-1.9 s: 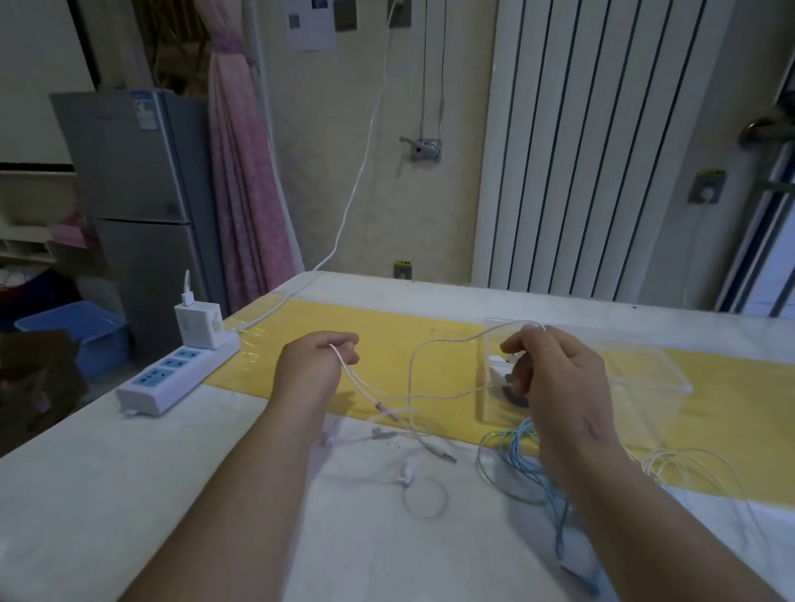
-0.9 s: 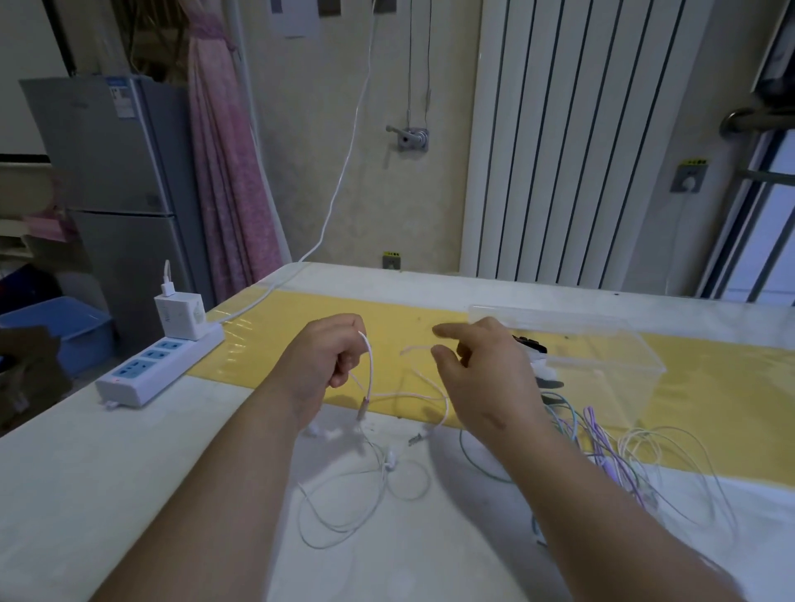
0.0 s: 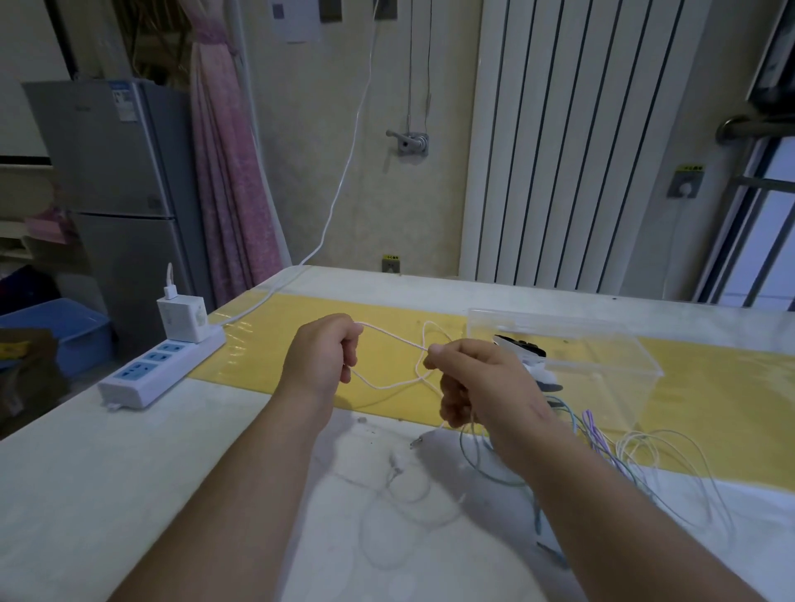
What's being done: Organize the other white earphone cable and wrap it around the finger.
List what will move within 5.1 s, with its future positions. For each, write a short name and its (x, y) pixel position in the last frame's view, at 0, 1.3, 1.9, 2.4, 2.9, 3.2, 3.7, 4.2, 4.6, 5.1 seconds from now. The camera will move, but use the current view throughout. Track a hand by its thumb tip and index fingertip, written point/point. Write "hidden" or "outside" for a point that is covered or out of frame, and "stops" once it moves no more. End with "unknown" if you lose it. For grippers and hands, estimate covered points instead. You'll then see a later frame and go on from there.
white earphone cable: (397, 366) (362, 348) (408, 370) (396, 336) (390, 320) (406, 346) (419, 349) (383, 339) (404, 358) (411, 363)
left hand: (353, 329)/(348, 348) (263, 293)/(296, 307) (407, 351)/(415, 370) (339, 297)/(348, 312) (298, 318)/(307, 307) (358, 337)/(384, 304) (409, 338)/(408, 341) (259, 301)/(270, 304) (382, 324)/(390, 312) (389, 327)/(384, 345)
right hand: (431, 351)/(430, 377) (425, 367)/(425, 385) (428, 354)/(426, 369) (431, 359)/(429, 378) (457, 330)/(441, 346) (440, 345)/(430, 362) (432, 348)/(424, 366) (460, 338)/(458, 360) (448, 341)/(439, 355) (443, 341)/(438, 365)

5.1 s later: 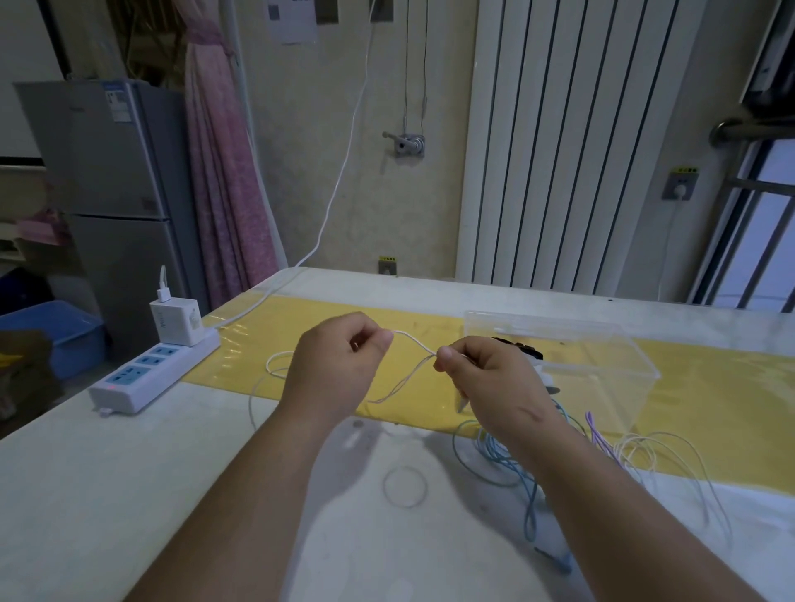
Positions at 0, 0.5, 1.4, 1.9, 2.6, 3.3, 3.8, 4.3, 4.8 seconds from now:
white earphone cable: (407, 366) (428, 333) (393, 325) (401, 372) (409, 359) (385, 358) (398, 339) (399, 329) (390, 343)
left hand: (386, 330)/(381, 349) (393, 356)/(370, 375) (360, 332)/(346, 349) (395, 358)/(408, 360) (409, 348)/(408, 337) (314, 299)/(326, 301) (339, 300)/(351, 309) (341, 298)/(354, 305) (310, 299)/(321, 308)
right hand: (440, 344)/(435, 369) (498, 316)/(490, 337) (534, 304)/(519, 325) (528, 302)/(510, 323) (453, 321)/(437, 355) (409, 377)/(423, 400) (405, 388)/(416, 366) (399, 392)/(392, 404) (418, 364)/(429, 390)

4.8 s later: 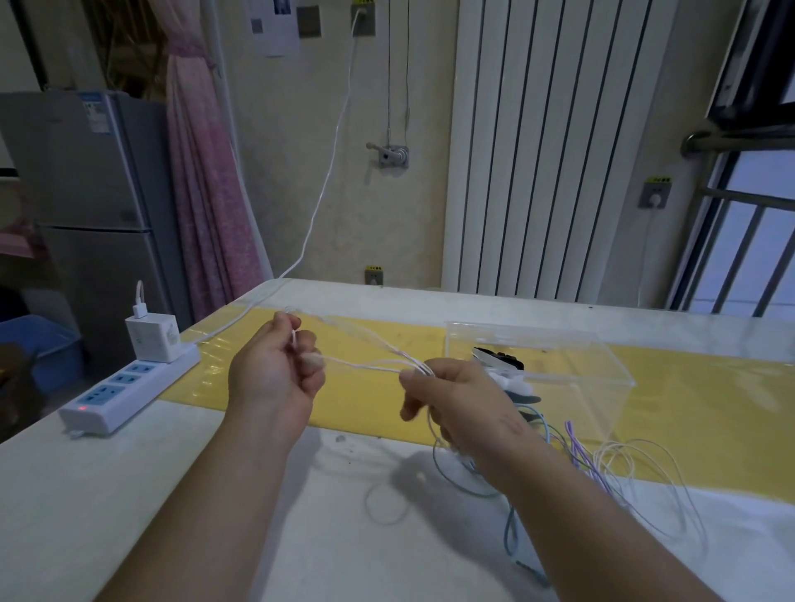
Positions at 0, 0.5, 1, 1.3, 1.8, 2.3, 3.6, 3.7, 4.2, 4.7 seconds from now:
white earphone cable: (369, 357) (355, 372) (364, 352) (363, 367) (351, 369) (348, 361) (406, 386) (415, 382) (414, 372) (405, 392)
left hand: (289, 314)/(299, 324) (273, 313)/(285, 326) (293, 302)/(307, 289) (287, 313)/(309, 309) (263, 328)/(276, 333) (264, 323)/(278, 313) (398, 360)/(379, 402) (407, 379)/(390, 393) (381, 359)/(385, 358) (370, 398)/(380, 389)
right hand: (397, 379)/(408, 404) (402, 399)/(419, 426) (408, 372)/(427, 401) (405, 378)/(439, 408) (403, 381)/(431, 416) (415, 373)/(424, 405) (426, 372)/(421, 379) (442, 373)/(442, 377) (446, 345)/(440, 374) (433, 379)/(420, 385)

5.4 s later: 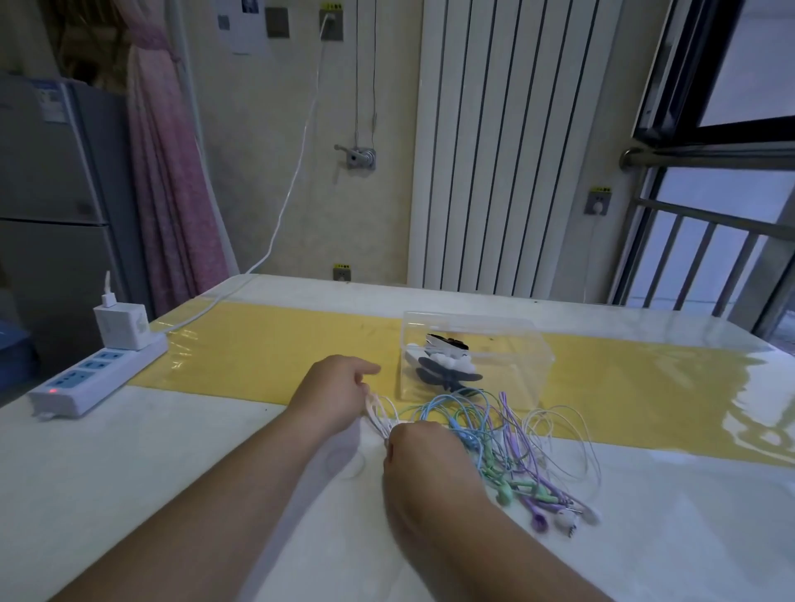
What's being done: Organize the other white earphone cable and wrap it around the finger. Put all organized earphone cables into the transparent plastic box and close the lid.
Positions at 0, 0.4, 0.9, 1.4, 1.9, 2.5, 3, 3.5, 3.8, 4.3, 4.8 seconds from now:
white earphone cable: (381, 416) (389, 426) (392, 438) (412, 456) (419, 456) (432, 460) (441, 462) (414, 446) (409, 445) (415, 467) (423, 469)
bunch of colored earphone cables: (509, 459) (509, 459) (509, 459) (487, 453) (487, 455) (481, 456) (465, 452) (457, 450) (456, 452) (449, 448) (448, 448)
left hand: (364, 383)/(378, 369) (373, 421)/(391, 420) (390, 428)/(395, 428) (389, 427)/(399, 428) (395, 421)/(417, 415) (418, 420)/(434, 415) (417, 422)/(439, 410) (387, 405)/(391, 392) (396, 411)/(412, 413) (418, 430)/(430, 430) (439, 395)/(436, 417)
right hand: (409, 452)/(399, 446) (406, 454)/(396, 446) (404, 446)/(388, 412) (541, 410)/(559, 414) (552, 459)/(547, 447) (507, 420)/(505, 438) (484, 427)/(482, 439) (477, 411)/(485, 436) (468, 410)/(475, 434) (464, 411)/(470, 424) (455, 426)/(461, 427)

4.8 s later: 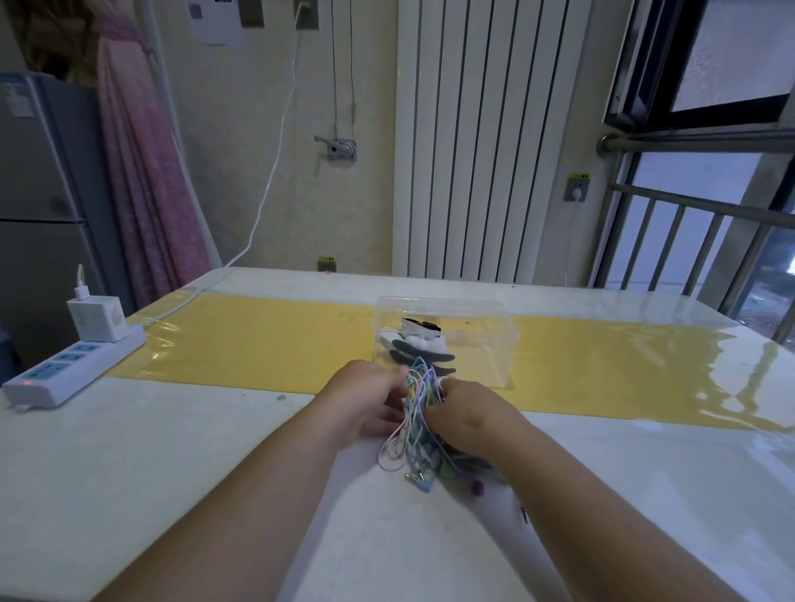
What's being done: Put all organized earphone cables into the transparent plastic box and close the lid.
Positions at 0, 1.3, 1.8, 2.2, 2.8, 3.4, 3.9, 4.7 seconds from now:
bunch of colored earphone cables: (420, 425) (418, 388) (417, 410) (425, 409) (431, 410) (445, 333) (445, 270) (447, 273)
left hand: (410, 374)/(407, 395) (386, 399)/(409, 402) (412, 433)/(436, 361) (406, 422)/(401, 411) (412, 410)/(399, 398) (420, 338)/(414, 320) (431, 283)/(428, 275) (433, 293)/(430, 290)
right hand: (425, 403)/(432, 405) (413, 428)/(422, 404) (424, 432)/(430, 426) (441, 426)/(416, 405) (434, 426)/(439, 416) (456, 347)/(464, 345) (451, 286)/(450, 280) (459, 284)/(460, 285)

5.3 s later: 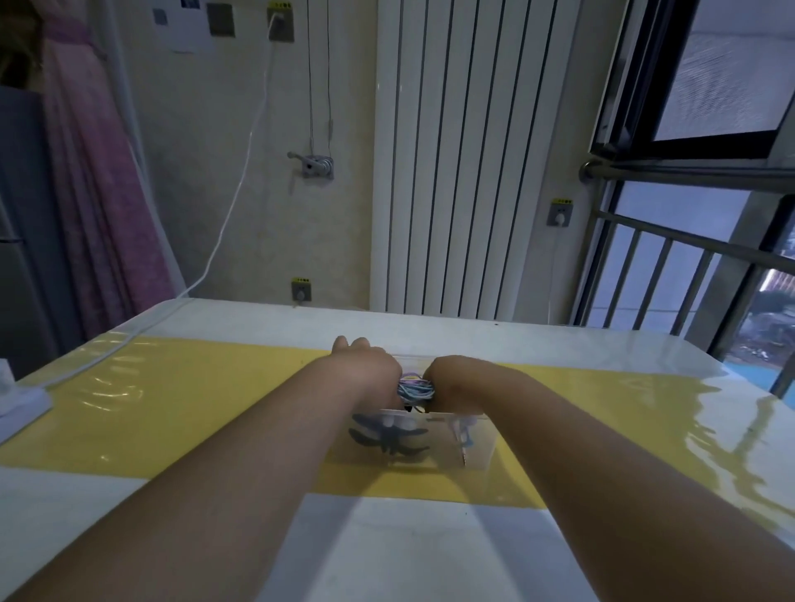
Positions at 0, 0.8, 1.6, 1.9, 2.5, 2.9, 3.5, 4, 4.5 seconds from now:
bunch of colored earphone cables: (416, 390) (413, 404) (405, 411) (406, 418) (398, 422) (401, 429) stops
transparent plastic box with hinged lid: (420, 432) (420, 432) (420, 432) (420, 432) (420, 432) (420, 432) (415, 429) (400, 470) (396, 473)
left hand: (398, 392)/(385, 387) (400, 397)/(395, 392) (395, 391)/(401, 396) (376, 393)/(399, 394) (376, 395)/(382, 403) (392, 359)/(384, 385) (369, 342)/(357, 336) (360, 357)/(336, 402) (310, 373)/(303, 326)
right hand: (429, 405)/(436, 405) (452, 405)/(429, 372) (421, 416)/(428, 413) (427, 416)/(434, 412) (423, 406)/(415, 409) (436, 374)/(419, 380) (466, 363)/(470, 349) (464, 374)/(470, 408) (472, 377)/(464, 388)

